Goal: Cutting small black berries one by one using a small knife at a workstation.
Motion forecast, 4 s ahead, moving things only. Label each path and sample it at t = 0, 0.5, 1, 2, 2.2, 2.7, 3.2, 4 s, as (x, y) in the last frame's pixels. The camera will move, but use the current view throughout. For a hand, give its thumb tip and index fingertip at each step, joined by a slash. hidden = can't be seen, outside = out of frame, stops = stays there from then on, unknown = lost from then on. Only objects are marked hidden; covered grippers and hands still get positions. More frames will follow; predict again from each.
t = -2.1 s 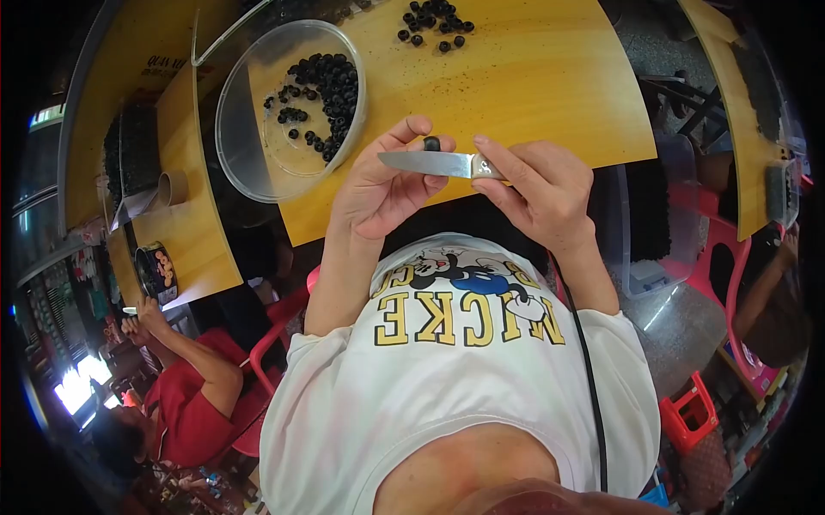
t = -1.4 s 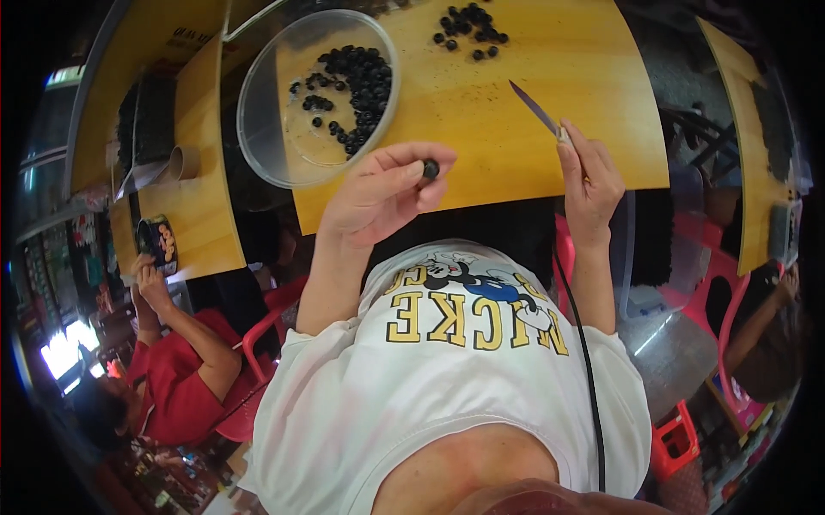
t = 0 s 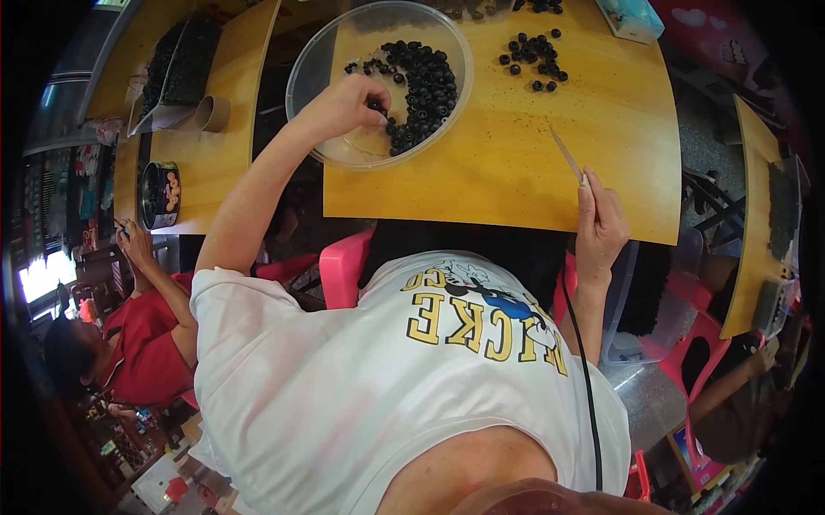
small steel knife: (575, 165) (577, 172) (557, 208) (540, 198) (540, 202) (593, 174) (584, 174) (582, 172)
small black berry: (379, 111) (483, 114) (524, 163) (515, 169) (518, 173) (451, 169) hidden hidden
left hand: (381, 118)/(383, 108) (466, 107)/(493, 87) (506, 161)/(519, 144) (497, 163)/(514, 156) (498, 172)/(516, 159) (434, 154)/(458, 148) (385, 128)/(390, 124) (394, 87)/(421, 82)
right hand: (584, 186)/(589, 171) (585, 192)/(589, 174) (566, 224)/(582, 195) (546, 216)/(564, 187) (549, 217)/(564, 190) (599, 194)/(604, 177) (596, 195)/(598, 178) (593, 194)/(596, 178)

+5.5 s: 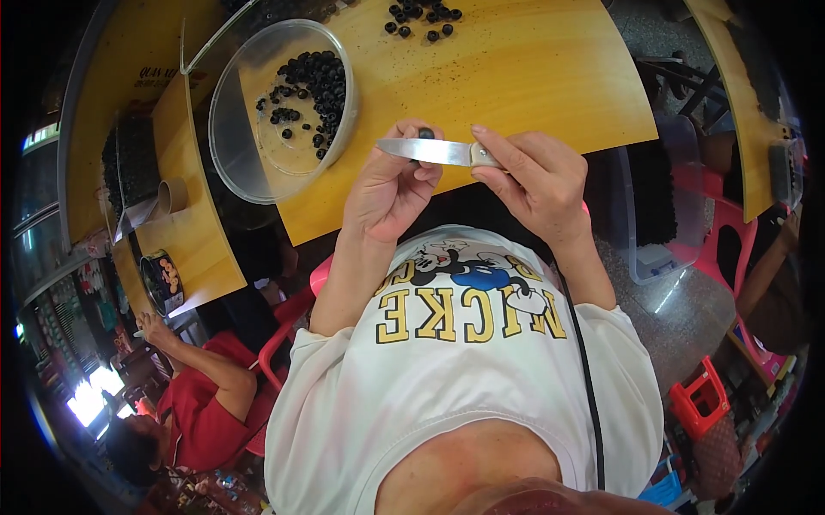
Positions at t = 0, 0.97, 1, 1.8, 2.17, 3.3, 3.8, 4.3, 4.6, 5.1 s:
small steel knife: (460, 153) hidden hidden (523, 102) (516, 96) (460, 154) (525, 99) (512, 107) stops
small black berry: hidden hidden hidden hidden (327, 102) (427, 137) (333, 164) hidden hidden hidden
left hand: (400, 136)/(414, 130) outside outside (311, 82)/(314, 69) (318, 114)/(332, 84) (405, 149)/(416, 124) (314, 165)/(333, 143) (276, 73)/(283, 67) (299, 60)/(302, 47) (291, 64)/(301, 50)

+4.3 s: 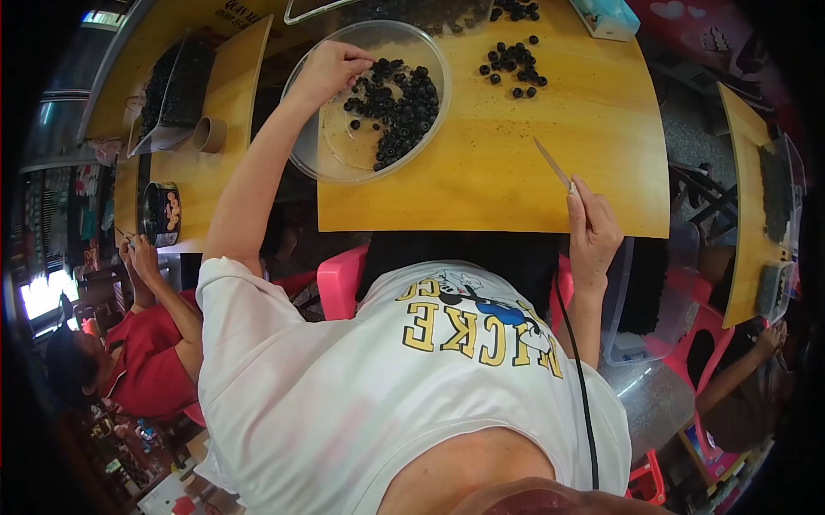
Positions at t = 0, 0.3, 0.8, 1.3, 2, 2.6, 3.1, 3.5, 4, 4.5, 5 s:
small steel knife: (563, 178) (561, 178) (562, 180) (524, 205) (526, 200) (568, 174) (556, 174) (552, 174) (562, 177) (525, 208) (523, 197)
small black berry: hidden (395, 62) (405, 58) (498, 165) (499, 175) (371, 102) hidden hidden hidden hidden hidden
small black berry: hidden hidden hidden hidden hidden hidden hidden (392, 63) (409, 47) (504, 161) (502, 170)
left hand: (366, 65)/(372, 61) (390, 62)/(396, 51) (398, 64)/(408, 56) (479, 159)/(493, 154) (480, 166)/(493, 165) (362, 89)/(376, 85) (374, 61)/(367, 57) (394, 67)/(388, 58) (400, 48)/(409, 47) (489, 152)/(503, 153) (482, 160)/(491, 161)
right hand: (574, 195)/(576, 179) (571, 194)/(575, 179) (571, 198)/(575, 182) (534, 223)/(551, 187) (535, 218)/(549, 186) (576, 193)/(579, 175) (566, 192)/(570, 175) (563, 192)/(566, 175) (573, 196)/(575, 178) (533, 228)/(552, 191) (532, 218)/(550, 185)

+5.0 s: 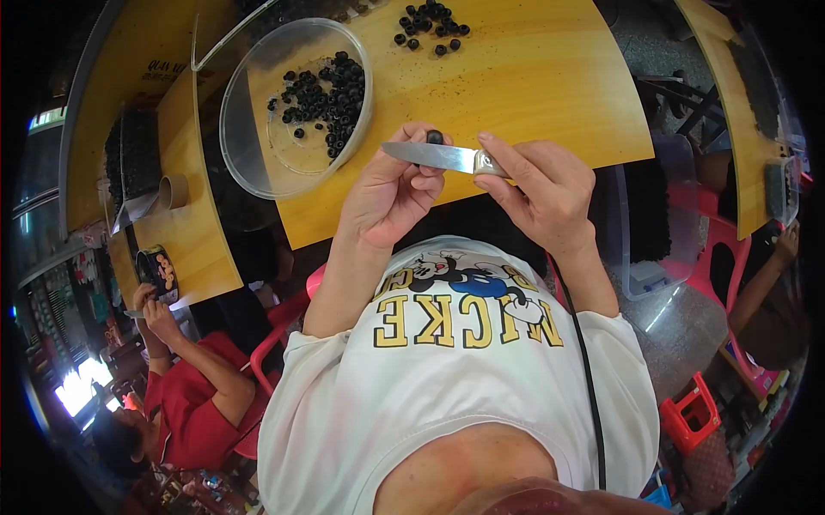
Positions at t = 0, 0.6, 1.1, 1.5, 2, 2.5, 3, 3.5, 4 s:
small steel knife: (464, 160) (473, 156) (472, 155) (497, 122) (492, 148) (466, 167) (471, 170) (527, 110) (536, 120)
small black berry: (434, 138) (432, 136) (431, 139) (429, 141) (431, 143) (432, 146) (434, 152) (421, 162) hidden
left hand: (409, 135)/(422, 131) (409, 144)/(421, 129) (404, 145)/(414, 129) (409, 140)/(424, 123) (411, 147)/(427, 126) (409, 149)/(427, 130) (416, 155)/(428, 140) (404, 156)/(428, 150) outside
right hand: (483, 179)/(488, 138) (489, 174)/(494, 137) (495, 165)/(498, 131) (516, 141)/(519, 117) (505, 165)/(510, 133) (482, 184)/(487, 146) (488, 181)/(491, 147) (540, 130)/(543, 110) (547, 134)/(549, 115)

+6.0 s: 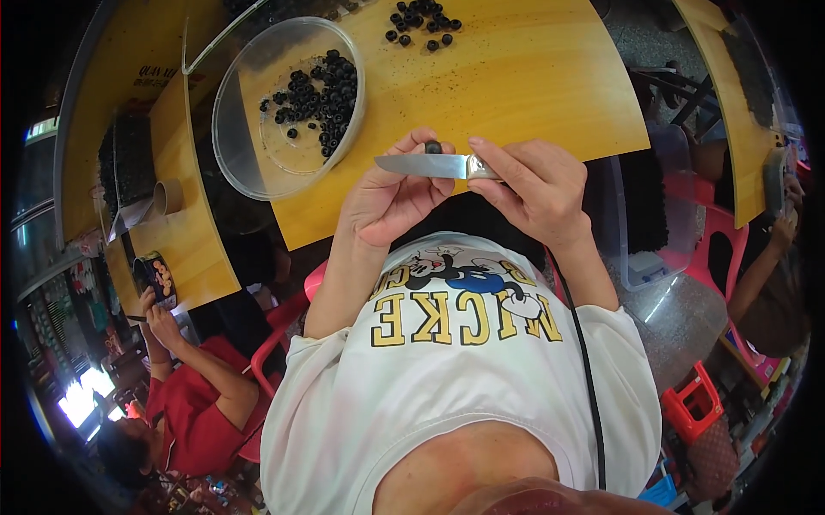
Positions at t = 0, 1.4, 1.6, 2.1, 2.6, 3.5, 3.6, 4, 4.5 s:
small steel knife: (456, 166) (520, 109) (516, 111) (509, 113) (510, 116) (463, 157) (463, 158) (523, 110) (505, 112)
small black berry: (433, 148) (277, 100) hidden hidden hidden hidden hidden hidden hidden
small black berry: hidden hidden hidden hidden (358, 95) (430, 137) (431, 138) (413, 142) hidden
left hand: (406, 148)/(425, 133) (272, 90)/(284, 77) (284, 70)/(286, 69) (300, 72)/(299, 70) (334, 95)/(363, 73) (406, 134)/(424, 127) (407, 135)/(423, 129) (393, 136)/(410, 130) (255, 85)/(270, 80)
right hand: (475, 183)/(477, 144) (535, 127)/(530, 109) (531, 130)/(528, 113) (526, 131)/(523, 114) (526, 136)/(520, 117) (480, 176)/(485, 135) (480, 176)/(485, 136) (535, 127)/(539, 105) (522, 128)/(521, 111)

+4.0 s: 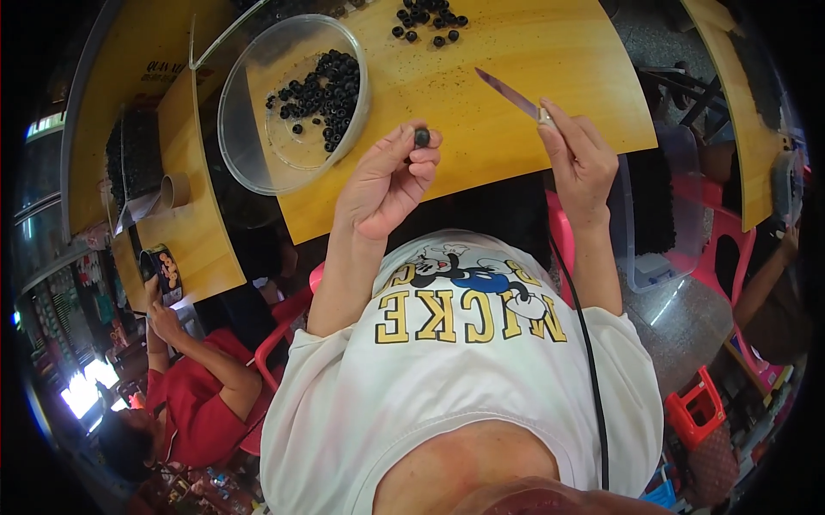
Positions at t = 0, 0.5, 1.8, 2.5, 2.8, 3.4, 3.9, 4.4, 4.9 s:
small steel knife: (531, 108) (514, 110) (461, 164) (462, 158) (522, 111) (540, 115) (540, 111) (519, 116) (508, 113)
left hand: (401, 132)/(418, 126) (265, 79)/(280, 75) (406, 130)/(422, 122) (397, 135)/(419, 127) (399, 145)/(412, 131) (255, 71)/(279, 79) (294, 62)/(296, 53) (319, 96)/(322, 82) (378, 110)/(398, 81)
right hand: (544, 126)/(547, 103) (531, 126)/(530, 109) (479, 183)/(484, 142) (479, 173)/(482, 137) (528, 138)/(534, 110) (553, 131)/(552, 111) (552, 129)/(552, 109) (531, 132)/(533, 110) (526, 130)/(522, 107)

